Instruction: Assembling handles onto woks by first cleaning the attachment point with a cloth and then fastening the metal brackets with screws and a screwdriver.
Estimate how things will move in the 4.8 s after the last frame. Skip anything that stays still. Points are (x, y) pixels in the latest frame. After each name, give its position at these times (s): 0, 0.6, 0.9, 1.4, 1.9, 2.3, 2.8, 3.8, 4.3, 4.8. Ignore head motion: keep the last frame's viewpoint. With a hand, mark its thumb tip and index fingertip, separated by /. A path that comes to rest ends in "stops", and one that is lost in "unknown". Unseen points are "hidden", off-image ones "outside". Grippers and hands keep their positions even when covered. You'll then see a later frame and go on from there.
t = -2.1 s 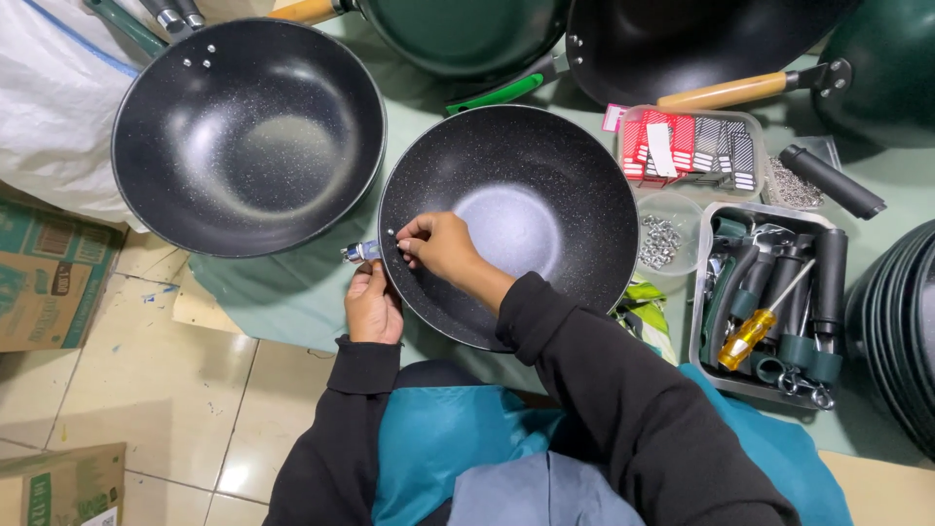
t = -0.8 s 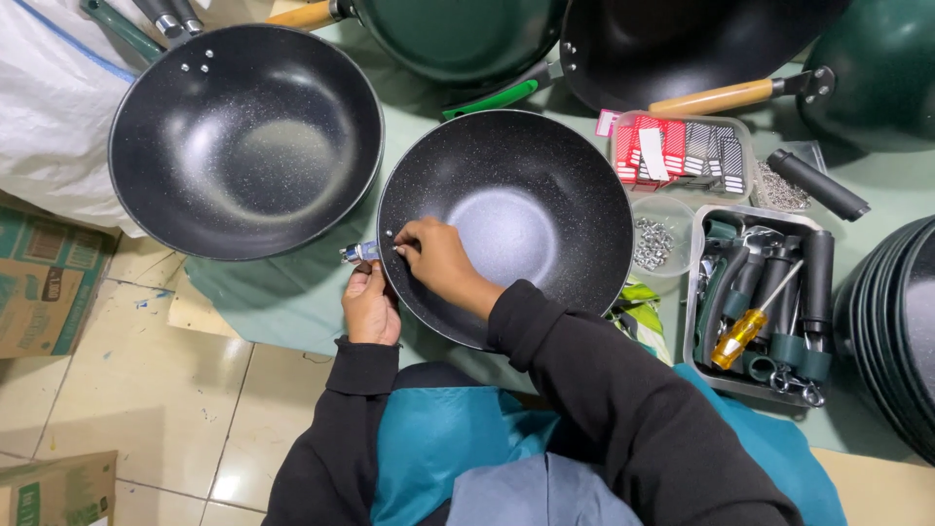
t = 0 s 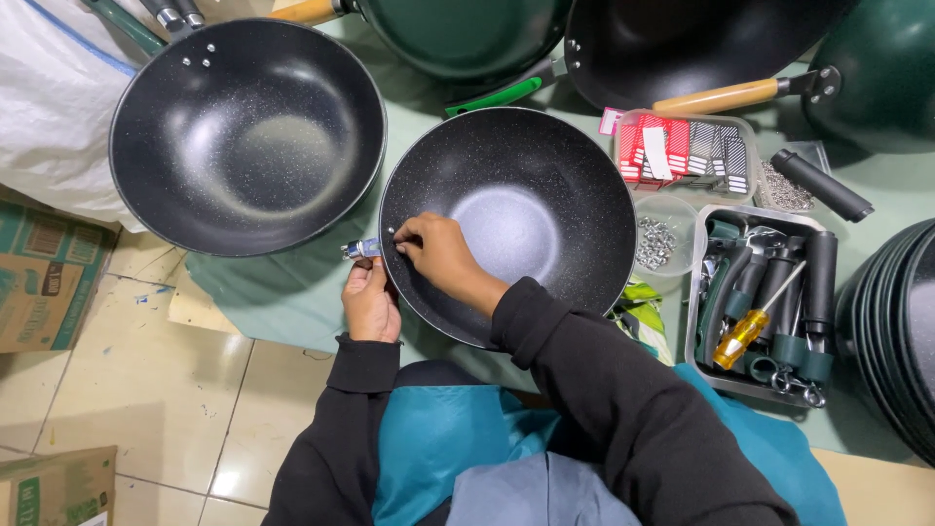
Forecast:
left hand: (377, 257)/(376, 254) (377, 257)/(376, 256) (378, 257)/(376, 257) (379, 255)/(376, 256) (378, 254)/(378, 255) (379, 251)/(377, 251) (388, 254)/(376, 256) (393, 253)/(378, 256) stops
right hand: (400, 245)/(398, 240) (402, 247)/(401, 241) (402, 246)/(398, 244) (399, 245)/(399, 245) (399, 244)/(396, 241) (401, 246)/(397, 241) (386, 269)/(398, 243) (391, 298)/(399, 243) stops

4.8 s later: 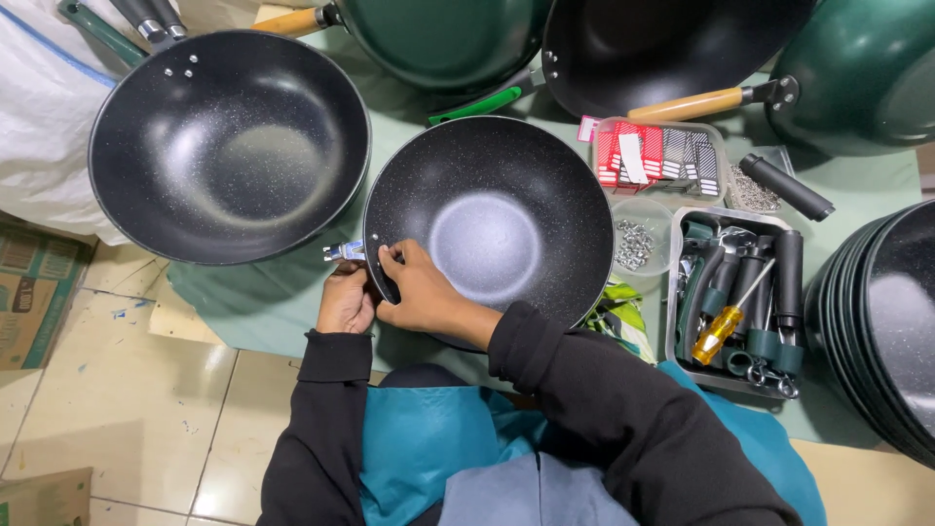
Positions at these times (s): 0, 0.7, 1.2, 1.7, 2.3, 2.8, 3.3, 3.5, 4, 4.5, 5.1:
green wok with black speckled interior: (488, 234) (488, 233) (487, 232) (487, 231) (467, 224) (570, 204) (594, 208) (584, 225) (566, 225) stops
metal handle bracket: (343, 251) (343, 253) (343, 254) (345, 255) (334, 216) (637, 94) (711, 140) (717, 172) (689, 185) stops
left hand: (384, 263)/(367, 262) (381, 264)/(365, 267) (382, 262)/(364, 268) (387, 255)/(368, 272) (358, 229)/(354, 237) (599, 108)/(595, 102) (687, 142)/(682, 140) (689, 167)/(687, 166) (667, 167)/(672, 176) (670, 174)/(674, 175) (666, 181)/(668, 179)
right hand: (382, 305)/(383, 249) (384, 304)/(381, 249) (384, 306)/(382, 251) (403, 311)/(385, 253) (407, 307)/(371, 230) (580, 216)/(586, 161) (671, 223)/(679, 173) (688, 203)/(686, 197) (662, 217)/(657, 217) stops

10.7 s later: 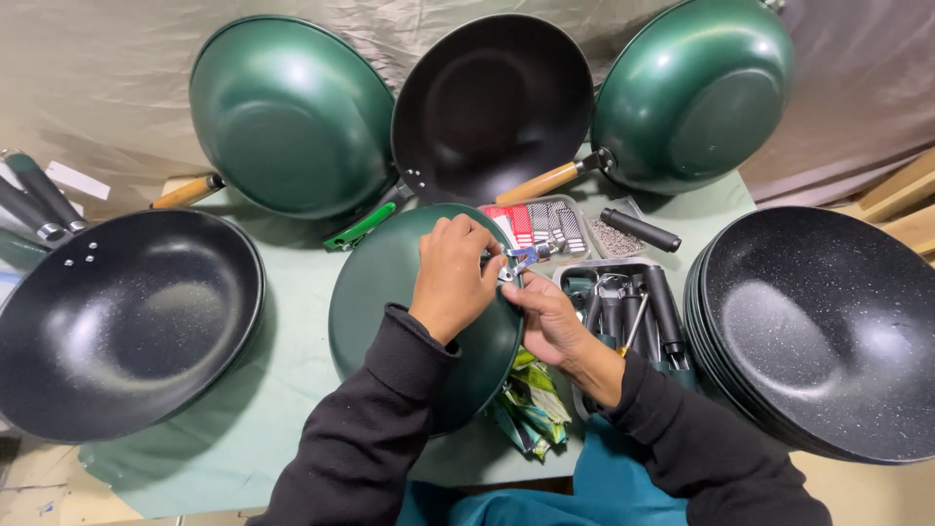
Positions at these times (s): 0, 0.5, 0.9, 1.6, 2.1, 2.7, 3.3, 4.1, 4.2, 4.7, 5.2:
green wok with black speckled interior: (425, 319) (400, 312) (350, 319) (374, 336) (380, 344) stops
metal handle bracket: (522, 260) (405, 230) (223, 313) (250, 401) (248, 413) (240, 416) stops
left hand: (498, 260)/(494, 259) (374, 245)/(373, 255) (241, 335)/(243, 333) (287, 387)/(291, 393) (286, 395)/(276, 412) (282, 403)/(270, 424) (283, 406)/(270, 427) (284, 405)/(271, 426) (284, 405)/(272, 425) (283, 400)/(274, 412) (279, 402)/(269, 416)
right hand: (505, 287)/(508, 286) (393, 285)/(394, 262) (269, 366)/(275, 348) (274, 425)/(281, 406) (313, 388)/(320, 372) (522, 301)/(518, 302) (520, 300)/(520, 304) (509, 308)/(508, 301) (510, 308)/(511, 307) (511, 308)/(507, 301) (518, 294)/(523, 291)

